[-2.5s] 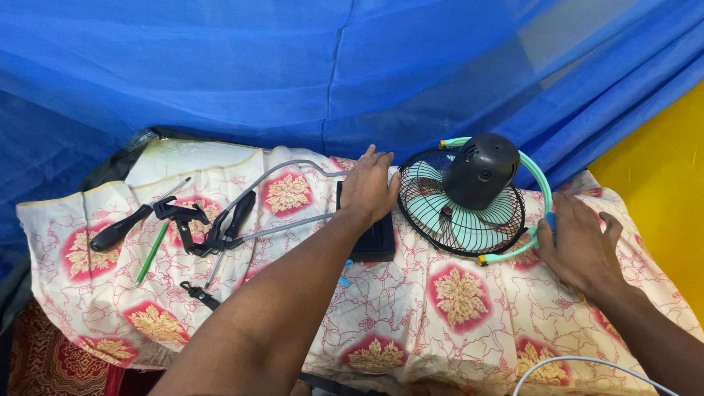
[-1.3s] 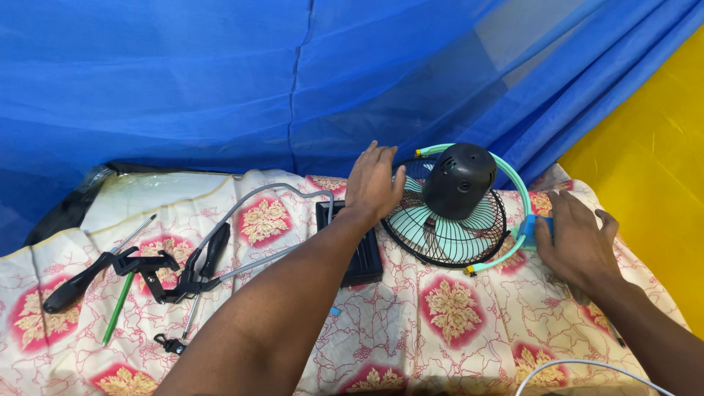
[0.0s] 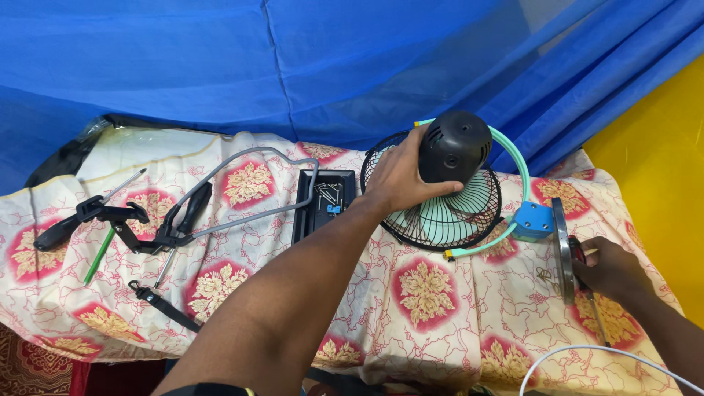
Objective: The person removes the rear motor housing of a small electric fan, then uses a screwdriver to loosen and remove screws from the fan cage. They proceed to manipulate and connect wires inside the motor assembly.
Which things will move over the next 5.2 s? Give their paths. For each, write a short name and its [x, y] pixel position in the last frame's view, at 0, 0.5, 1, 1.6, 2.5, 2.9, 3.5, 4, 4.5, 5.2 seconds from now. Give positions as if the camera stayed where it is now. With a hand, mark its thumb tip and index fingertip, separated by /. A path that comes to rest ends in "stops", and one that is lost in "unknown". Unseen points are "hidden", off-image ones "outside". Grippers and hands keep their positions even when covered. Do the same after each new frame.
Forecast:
black motor housing: [454, 148] [445, 94] [508, 129] [628, 165] [611, 240] [603, 240] [617, 231] stops
small electric fan with green stand: [436, 204] [436, 204] [436, 204] [445, 193] [442, 200] [439, 202] [430, 210] [428, 214] [433, 212] [429, 208]
red and black screwdriver: [582, 275] [591, 187] [552, 162] [665, 179] [654, 206] [650, 216] [545, 164] [511, 175] [500, 180] [495, 174]
left hand: [460, 191]/[431, 123] [457, 113]/[420, 96] [502, 181]/[481, 85] [469, 194]/[432, 121] [468, 197]/[436, 139] [466, 202]/[435, 138] [462, 207]/[426, 146] [470, 174]/[470, 142] [469, 190]/[462, 152] [462, 196]/[464, 153]
right hand: [570, 265]/[584, 253] [570, 190]/[594, 190] [499, 167]/[555, 113] [610, 175]/[701, 174] [594, 252]/[667, 251] [611, 206]/[675, 214] [513, 163]/[520, 162] [479, 175]/[491, 155] [472, 184]/[485, 150] [467, 187]/[482, 156]

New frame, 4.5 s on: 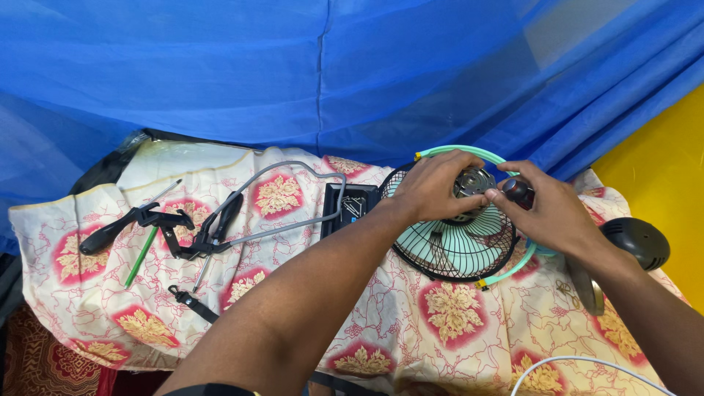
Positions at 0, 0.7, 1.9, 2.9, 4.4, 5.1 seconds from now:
left hand: [486, 203]/[478, 166] [479, 208]/[479, 167] [483, 211]/[474, 153] [478, 228]/[461, 150] [424, 183]/[422, 167] [407, 196]/[383, 176]
right hand: [489, 197]/[501, 164] [483, 199]/[496, 170] [481, 203]/[497, 172] [483, 196]/[503, 165] [475, 198]/[512, 171] [491, 212]/[513, 185]

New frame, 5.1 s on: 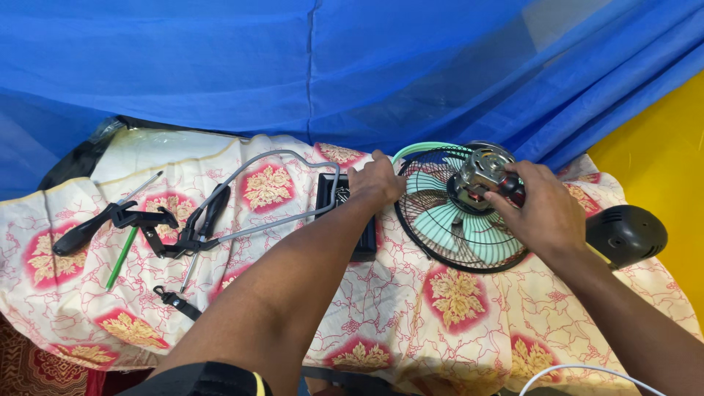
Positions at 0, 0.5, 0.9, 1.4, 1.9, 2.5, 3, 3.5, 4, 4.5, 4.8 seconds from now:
small electric fan with green stand: [464, 209] [478, 209] [489, 209] [479, 210] [478, 212] [478, 218] [469, 213] [471, 215] [475, 211] [472, 219] [473, 230]
red and black screwdriver: [515, 191] [530, 195] [557, 197] [535, 194] [534, 195] [550, 194] [529, 171] [525, 172] [529, 165] [524, 187] [528, 207]
left hand: [402, 182]/[376, 161] [414, 187]/[399, 194] [420, 164]/[405, 190] [403, 182]/[402, 207] [403, 187]/[400, 217] [417, 154]/[405, 156] [426, 144]/[424, 129] [435, 148]/[436, 135] [445, 145]/[439, 146] [456, 123]/[448, 124] [453, 122]/[445, 121]
right hand: [488, 197]/[510, 170] [509, 203]/[526, 170] [535, 204]/[551, 167] [514, 200]/[528, 168] [511, 204]/[523, 171] [507, 193]/[535, 169] [490, 181]/[501, 149] [490, 178]/[500, 149] [492, 173]/[510, 129] [484, 209]/[502, 149] [484, 230]/[505, 170]

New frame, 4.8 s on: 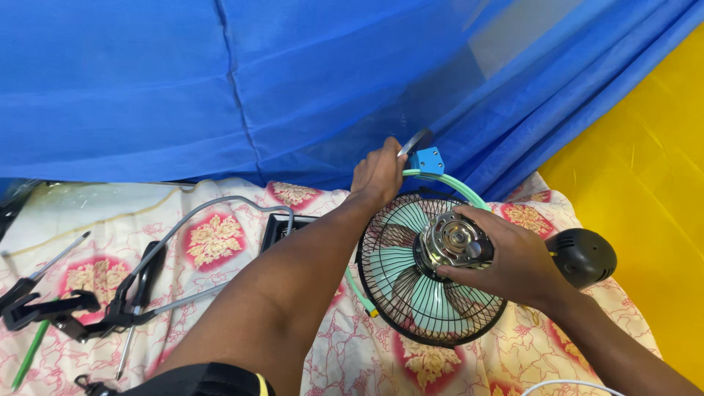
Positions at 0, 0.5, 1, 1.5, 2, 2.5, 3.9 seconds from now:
small electric fan with green stand: [432, 270] [418, 297] [411, 307] [417, 302] [418, 301] [425, 304] [435, 281]
red and black screwdriver: [484, 250] [477, 288] [473, 300] [477, 283] [476, 273] [465, 256] [493, 238]
left hand: [404, 155]/[396, 152] [371, 172]/[354, 171] [353, 171]/[341, 175] [342, 179]/[338, 204] [345, 179]/[325, 198] [371, 181]/[354, 192] [373, 206]/[372, 223]
right hand: [444, 276]/[459, 210] [437, 317]/[443, 237] [437, 331]/[430, 248] [441, 318]/[428, 241] [435, 302]/[436, 234] [430, 270]/[436, 238] [531, 233]/[514, 234]

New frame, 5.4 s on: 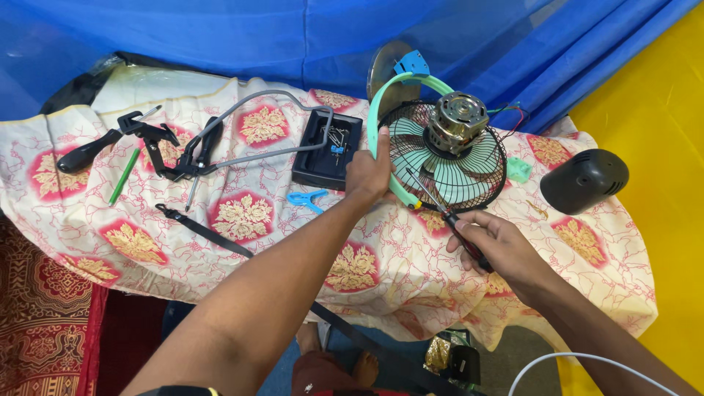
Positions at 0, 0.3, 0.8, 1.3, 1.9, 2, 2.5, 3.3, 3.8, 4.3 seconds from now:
red and black screwdriver: [453, 223] [464, 237] [475, 250] [473, 246] [463, 248] [464, 249] [454, 247] [455, 242] [454, 234] [447, 236]
left hand: [386, 127]/[390, 173] [384, 135]/[391, 177] [408, 172]/[392, 178] [407, 172]/[391, 184] [405, 154]/[417, 188] [404, 154]/[415, 190] [404, 154]/[414, 187] [403, 149]/[418, 183] [402, 154]/[409, 186] [401, 162]/[395, 187]
right hand: [460, 224]/[451, 241] [474, 241]/[465, 247] [483, 256]/[475, 262] [480, 256]/[475, 264] [465, 256]/[462, 255] [464, 257]/[463, 255] [455, 255]/[452, 253] [459, 250]/[453, 247] [456, 247]/[457, 235] [451, 247]/[446, 250]

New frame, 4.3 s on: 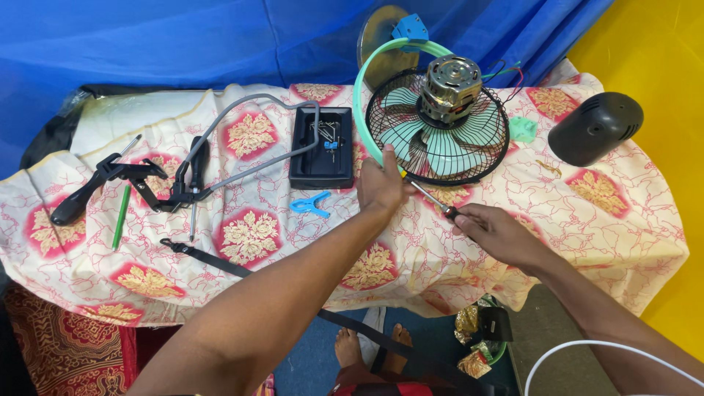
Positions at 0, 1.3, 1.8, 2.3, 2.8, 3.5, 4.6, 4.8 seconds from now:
small electric fan with green stand: [438, 128] [433, 139] [425, 139] [428, 140] [427, 141] [435, 128] [424, 126] [426, 125]
red and black screwdriver: [452, 212] [462, 224] [465, 227] [455, 225] [464, 223] [457, 215] stops
left hand: [391, 146]/[389, 172] [388, 142]/[394, 169] [384, 144]/[389, 172] [387, 143]/[391, 169] [385, 147]/[391, 170] [389, 125]/[400, 157] [351, 166]/[380, 184] [351, 162]/[381, 179]
right hand: [458, 223]/[454, 227] [456, 235]/[454, 232] [470, 217]/[458, 242] [458, 233]/[451, 243] [459, 234]/[470, 226] [464, 215]/[455, 235] [464, 212]/[462, 227] [459, 217]/[445, 218]

